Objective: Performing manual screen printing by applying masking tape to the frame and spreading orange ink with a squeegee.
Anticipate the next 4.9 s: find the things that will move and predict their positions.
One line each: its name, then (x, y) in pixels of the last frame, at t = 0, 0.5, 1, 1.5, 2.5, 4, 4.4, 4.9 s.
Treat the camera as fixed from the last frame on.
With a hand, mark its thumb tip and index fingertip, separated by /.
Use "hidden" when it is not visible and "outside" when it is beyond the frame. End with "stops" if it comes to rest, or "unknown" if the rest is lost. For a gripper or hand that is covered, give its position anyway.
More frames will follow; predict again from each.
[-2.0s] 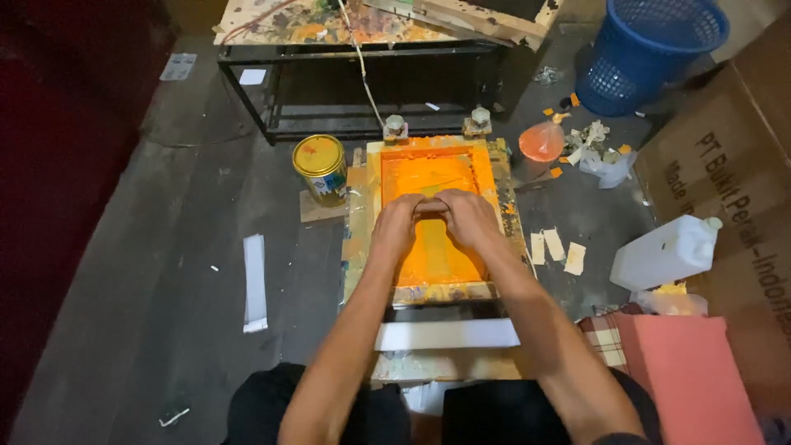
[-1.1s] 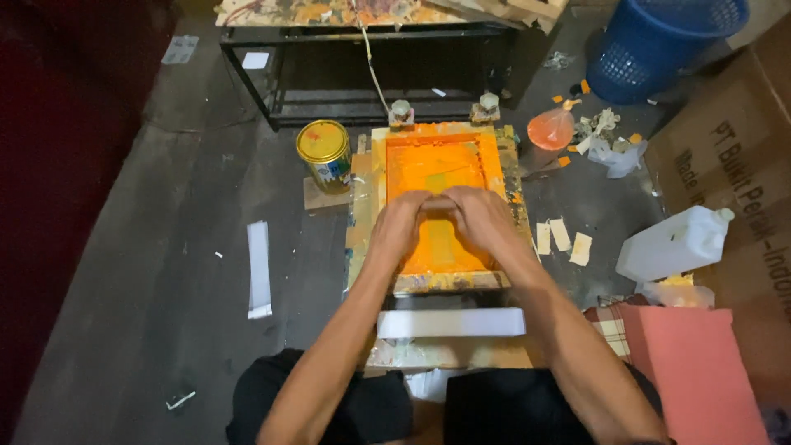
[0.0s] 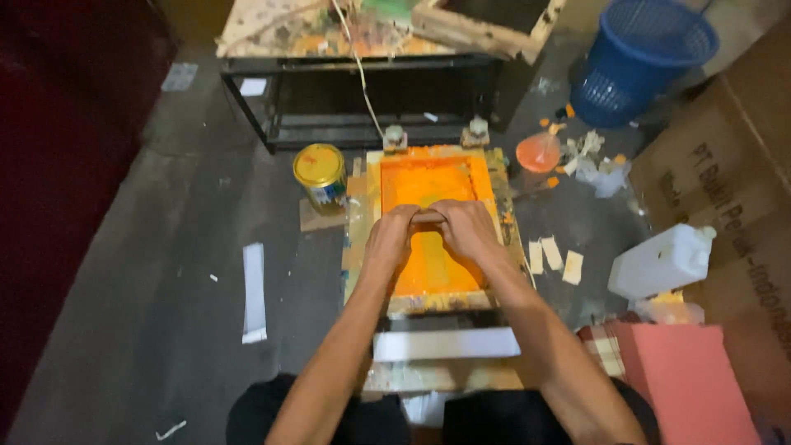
wooden squeegee: (428, 218) (432, 249) (434, 245) (433, 232) (429, 219) (436, 279) (427, 208) (435, 269)
left hand: (410, 223)/(421, 213) (415, 255)/(428, 245) (415, 251)/(427, 241) (414, 238)/(429, 230) (409, 225)/(424, 214) (419, 279)/(431, 274) (412, 215)/(423, 212) (418, 273)/(432, 265)
right hand: (443, 221)/(436, 222) (446, 250)/(440, 254) (452, 248)/(437, 249) (454, 235)/(447, 241) (445, 222)/(440, 222) (451, 278)/(443, 282) (449, 211)/(441, 217) (444, 267)/(450, 276)

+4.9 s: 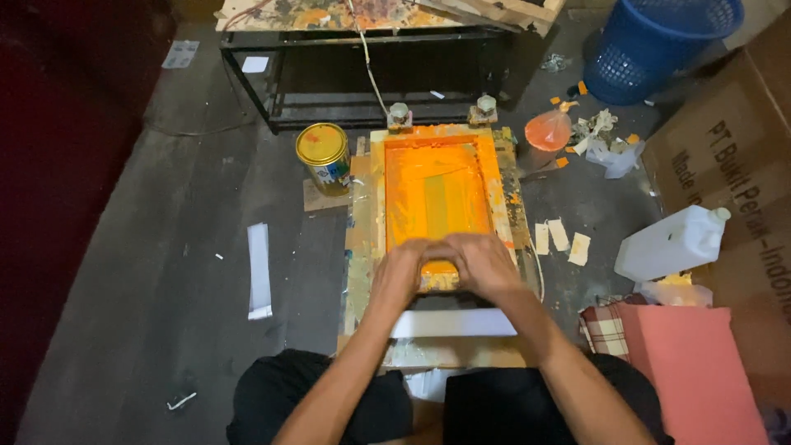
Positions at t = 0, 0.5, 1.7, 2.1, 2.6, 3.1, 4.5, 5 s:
wooden squeegee: (439, 251) (430, 188) (440, 198) (444, 247) (443, 277) (459, 260) (514, 202) (514, 202)
left hand: (421, 255)/(436, 247) (413, 196)/(425, 196) (419, 206)/(432, 204) (425, 254)/(434, 243) (425, 278)/(436, 274) (436, 246)/(444, 237) (430, 298)/(426, 272) (426, 319)/(422, 317)
right hand: (448, 249)/(454, 258) (452, 190)/(443, 196) (458, 203)/(450, 206) (458, 250)/(450, 249) (459, 274)/(459, 274) (461, 267)/(456, 256) (474, 294)/(476, 280) (479, 268)/(500, 272)

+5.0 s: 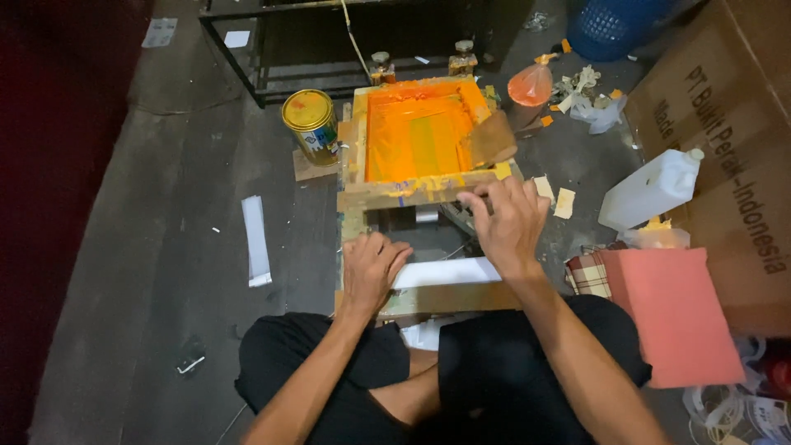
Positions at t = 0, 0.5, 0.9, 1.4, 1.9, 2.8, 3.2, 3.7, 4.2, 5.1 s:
translucent white strip: (426, 214) (426, 214) (426, 214) (426, 213) (429, 252) (313, 208) (177, 198) (185, 199) (185, 202) (225, 229)
left hand: (411, 251)/(407, 249) (415, 240)/(419, 227) (418, 242)/(421, 238) (423, 240)/(422, 244) (401, 257)/(408, 264) (317, 227)/(320, 227) (208, 245)/(193, 230) (200, 239)/(199, 236) (197, 240)/(203, 237) (362, 239)/(367, 230)
right hand: (459, 195)/(478, 197) (458, 171)/(478, 172) (463, 165)/(480, 169) (462, 173)/(481, 178) (465, 226)/(482, 231) (341, 199)/(342, 208) (214, 218)/(217, 216) (215, 219)/(226, 217) (215, 227)/(220, 229) (383, 222)/(383, 213)

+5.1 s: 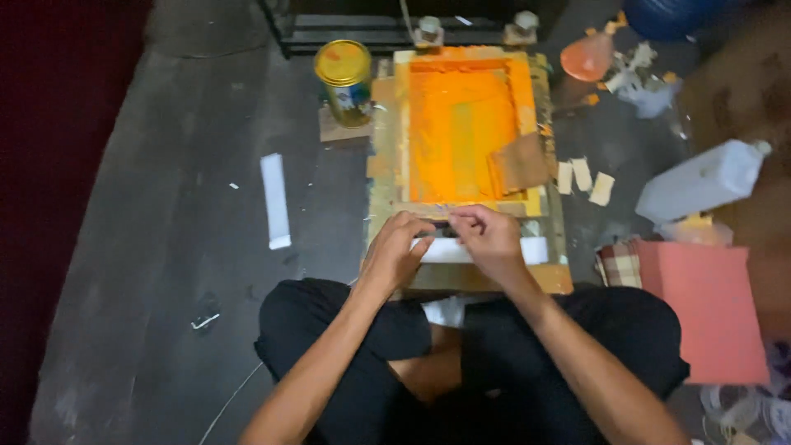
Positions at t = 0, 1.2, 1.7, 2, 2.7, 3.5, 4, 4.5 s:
wooden screen frame with orange ink: (467, 131) (467, 131) (467, 131) (467, 131) (467, 131) (434, 165) (441, 152) (441, 146)
translucent white strip: (455, 250) (471, 262) (512, 233) (516, 249) (487, 278) (504, 289) (490, 287) (458, 245)
left hand: (431, 240)/(434, 231) (426, 240)/(427, 236) (444, 288)/(440, 273) (455, 275)/(449, 252) (491, 263)/(492, 256) (421, 251)/(412, 249) (428, 219)/(409, 221) (430, 209)/(407, 216)
right hand: (454, 223)/(454, 214) (528, 260)/(520, 260) (566, 245)/(560, 242) (568, 262)/(560, 249) (562, 214)/(547, 208) (523, 311)/(515, 309) (503, 301)/(498, 299) (464, 263)/(477, 248)

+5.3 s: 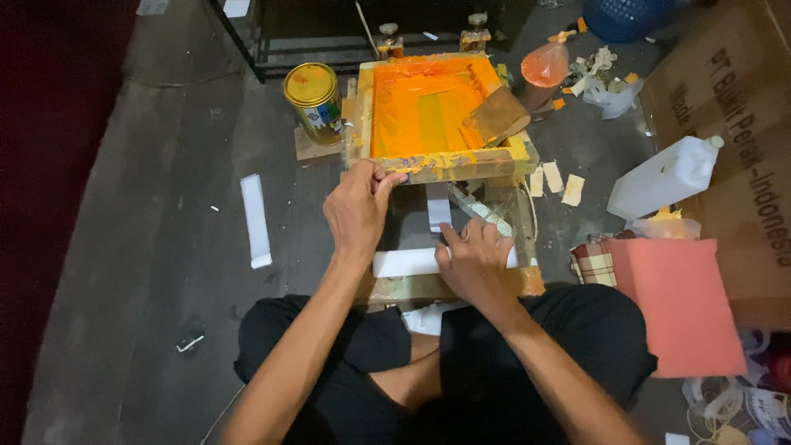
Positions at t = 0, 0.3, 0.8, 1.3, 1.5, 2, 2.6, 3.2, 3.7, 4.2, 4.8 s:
wooden squeegee: (496, 117) (496, 117) (496, 117) (496, 117) (496, 117) (496, 117) (496, 117) (427, 82) (411, 30) (410, 77) (407, 96)
left hand: (402, 175)/(380, 182) (402, 181)/(380, 188) (401, 181)/(379, 189) (401, 180)/(380, 188) (402, 178)/(379, 186) (402, 185)/(379, 179) (404, 216)/(390, 217) (409, 148)/(402, 120) (398, 109)/(415, 100) (403, 165)/(420, 152) (399, 155)/(418, 144)
right hand: (440, 243)/(444, 225) (444, 239)/(443, 217) (440, 238)/(440, 216) (438, 232)/(439, 210) (440, 233)/(438, 211) (445, 244)/(443, 216) (454, 230)/(454, 209) (443, 146)/(448, 132) (440, 108)/(440, 109) (449, 159)/(450, 167) (441, 151)/(438, 157)

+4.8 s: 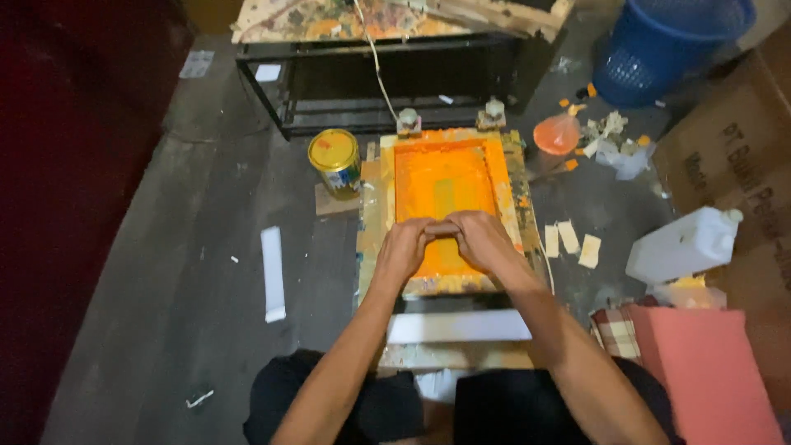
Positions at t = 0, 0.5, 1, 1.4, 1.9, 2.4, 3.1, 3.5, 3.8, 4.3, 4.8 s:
wooden squeegee: (441, 229) (434, 197) (441, 240) (443, 225) (440, 227) (440, 218) (440, 266) (435, 203) (435, 196) (450, 292) (434, 201)
left hand: (418, 234)/(437, 224) (412, 202)/(423, 206) (420, 249)/(434, 246) (415, 228)/(436, 223) (418, 232)/(436, 220) (413, 221)/(435, 213) (420, 266)/(437, 252) (413, 215)/(429, 212) (414, 209)/(428, 214) (422, 271)/(439, 260) (412, 211)/(427, 215)
right hand: (460, 231)/(457, 239) (452, 201)/(439, 197) (458, 251)/(458, 254) (463, 226)/(462, 232) (459, 228)/(456, 236) (460, 219)/(456, 224) (467, 262)/(465, 267) (455, 213)/(447, 215) (457, 206)/(453, 212) (467, 268)/(466, 277) (453, 208)/(450, 214)

